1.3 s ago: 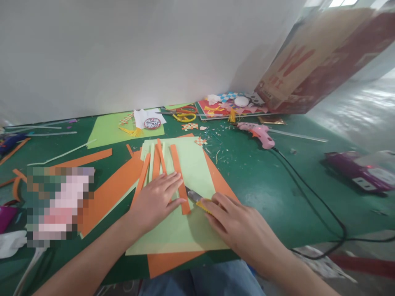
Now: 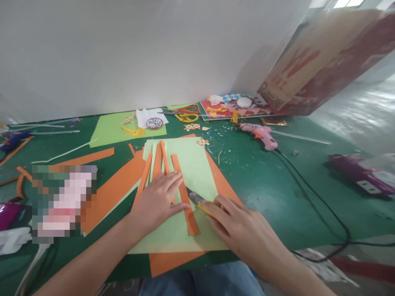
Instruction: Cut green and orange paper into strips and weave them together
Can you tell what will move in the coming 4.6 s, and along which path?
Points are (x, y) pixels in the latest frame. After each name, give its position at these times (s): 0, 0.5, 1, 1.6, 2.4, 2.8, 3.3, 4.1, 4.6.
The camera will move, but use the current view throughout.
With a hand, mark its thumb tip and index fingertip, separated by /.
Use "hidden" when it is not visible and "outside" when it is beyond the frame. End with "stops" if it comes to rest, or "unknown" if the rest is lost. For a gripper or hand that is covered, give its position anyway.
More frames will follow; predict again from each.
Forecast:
yellow utility knife: (210, 210) (206, 188) (222, 201) (229, 229) (208, 198) (209, 202) (210, 208) (207, 200) (203, 188)
wide orange paper strip: (184, 192) (184, 192) (184, 192) (184, 192) (184, 193) (187, 199) (187, 205) stops
left hand: (192, 207)/(184, 179) (191, 206)/(184, 179) (184, 194)/(183, 179) (184, 193)/(184, 179) (184, 193)/(184, 178) (188, 200)/(187, 185) (191, 206)/(183, 177) stops
right hand: (213, 212)/(203, 205) (209, 189)/(202, 187) (229, 203)/(217, 198) (237, 227)/(217, 227) (209, 198)/(201, 193) (211, 205)/(203, 199) (212, 209)/(203, 202) (207, 198)/(199, 192) (203, 187)/(197, 184)

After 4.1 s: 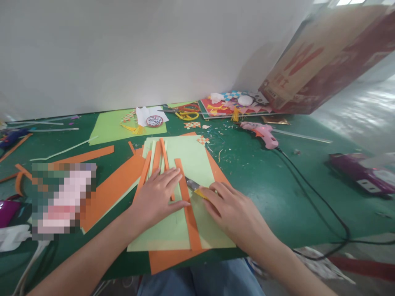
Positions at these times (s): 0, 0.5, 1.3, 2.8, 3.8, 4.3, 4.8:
yellow utility knife: (207, 198) (203, 186) (197, 174) (207, 165) (213, 169) stops
wide orange paper strip: (187, 202) (187, 202) (187, 202) (187, 202) (180, 193) stops
bunch of orange paper strips: (160, 162) (160, 162) (160, 162) hidden (160, 169) stops
left hand: (191, 205)/(184, 175) (189, 203)/(184, 175) (189, 203)/(183, 175) (190, 203)/(183, 175) (163, 173)/(166, 164) (148, 163)/(151, 155) (152, 168)/(157, 158)
right hand: (207, 196)/(199, 191) (203, 185)/(197, 182) (199, 174)/(194, 173) (204, 164)/(200, 160) (177, 188)/(170, 174) (174, 202)/(168, 192) (172, 204)/(167, 191)

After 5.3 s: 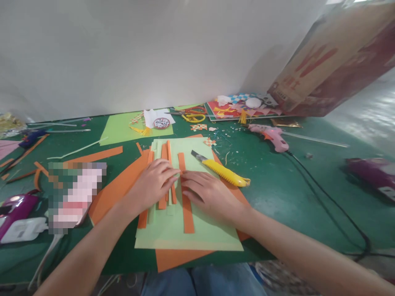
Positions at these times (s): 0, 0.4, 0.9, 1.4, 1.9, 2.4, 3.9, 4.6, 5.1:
bunch of orange paper strips: (168, 171) (164, 171) (164, 170) (165, 171) (165, 171) (165, 175) (164, 174) (165, 174) (166, 162)
left hand: (178, 177)/(181, 174) (172, 176)/(170, 175) (169, 177)/(169, 178) (170, 176)/(169, 179) (168, 176)/(171, 177) (155, 173)/(170, 165) (159, 167)/(166, 163) (160, 167)/(167, 163) (174, 170)/(172, 183)
right hand: (185, 190)/(180, 187) (186, 188)/(182, 187) (186, 188)/(183, 188) (182, 194)/(179, 187) (193, 187)/(182, 186) (175, 208)/(178, 211) (166, 217)/(174, 217) (169, 211)/(176, 218) (180, 180)/(180, 186)

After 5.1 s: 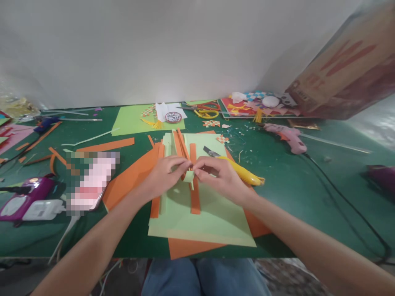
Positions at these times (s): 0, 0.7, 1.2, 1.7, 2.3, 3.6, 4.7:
light green paper strip: (189, 175) (193, 167) (193, 168) (194, 168) (195, 170) (197, 173) (196, 175)
left hand: (191, 161)/(187, 175) (191, 161)/(188, 173) (191, 162)/(188, 174) (192, 162)/(188, 173) (192, 164)/(190, 175) (194, 167)/(193, 176) (182, 151)/(188, 162)
right hand: (196, 172)/(197, 178) (198, 163)/(197, 164) (198, 163)/(198, 168) (200, 162)/(200, 166) (198, 161)/(201, 169) (198, 164)/(201, 171) (195, 165)/(200, 172)

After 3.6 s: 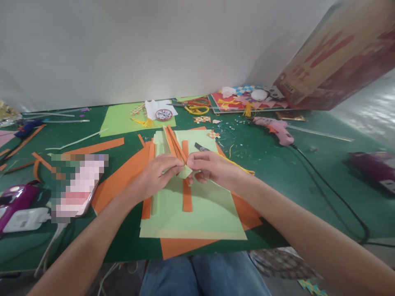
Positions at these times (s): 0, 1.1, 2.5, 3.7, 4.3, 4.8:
yellow utility knife: (227, 160) (227, 160) (227, 160) (227, 160) (220, 157) (236, 196)
wide orange paper strip: (186, 179) (186, 179) (186, 179) (177, 179) stops
light green paper strip: (185, 172) (184, 174) (158, 162) (186, 169) (186, 164) (188, 164)
bunch of orange paper strips: (176, 150) (175, 153) (175, 153) (165, 152) stops
left hand: (182, 166)/(182, 176) (169, 150)/(177, 161) (155, 147)/(159, 139) (189, 179)/(190, 182) (193, 186)/(194, 185) (196, 190)/(197, 192)
right hand: (185, 163)/(189, 170) (183, 164)/(189, 170) (185, 169)/(181, 170) (190, 163)/(196, 169) (216, 159)/(213, 157) (242, 200)/(224, 197)

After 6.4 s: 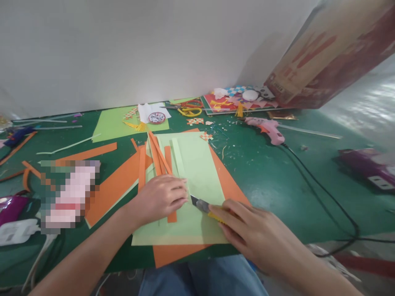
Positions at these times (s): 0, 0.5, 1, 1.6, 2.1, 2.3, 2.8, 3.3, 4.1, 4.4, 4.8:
yellow utility knife: (218, 215) (212, 199) (213, 198) (215, 217) (215, 216) (215, 214) (210, 199) (213, 208) (208, 184) (216, 193) (224, 204)
light green paper strip: (180, 169) (180, 169) (180, 168) (184, 183) (184, 183) (184, 183) (184, 183) (186, 193) stops
left hand: (188, 197)/(187, 201) (189, 196)/(186, 199) (188, 194)/(187, 176) (191, 197)/(187, 192) (189, 194)/(188, 190) (188, 193)/(189, 191) (187, 193)/(188, 190) (194, 203)/(188, 188) (190, 203)/(184, 178) (189, 197)/(181, 178) (181, 183)/(182, 177)
right hand: (224, 219)/(208, 210) (215, 200)/(204, 192) (216, 200)/(204, 194) (222, 221)/(207, 211) (222, 219)/(206, 207) (223, 218)/(207, 206) (213, 201)/(203, 190) (219, 213)/(205, 200) (209, 186)/(201, 177) (219, 196)/(209, 188) (240, 208)/(219, 205)

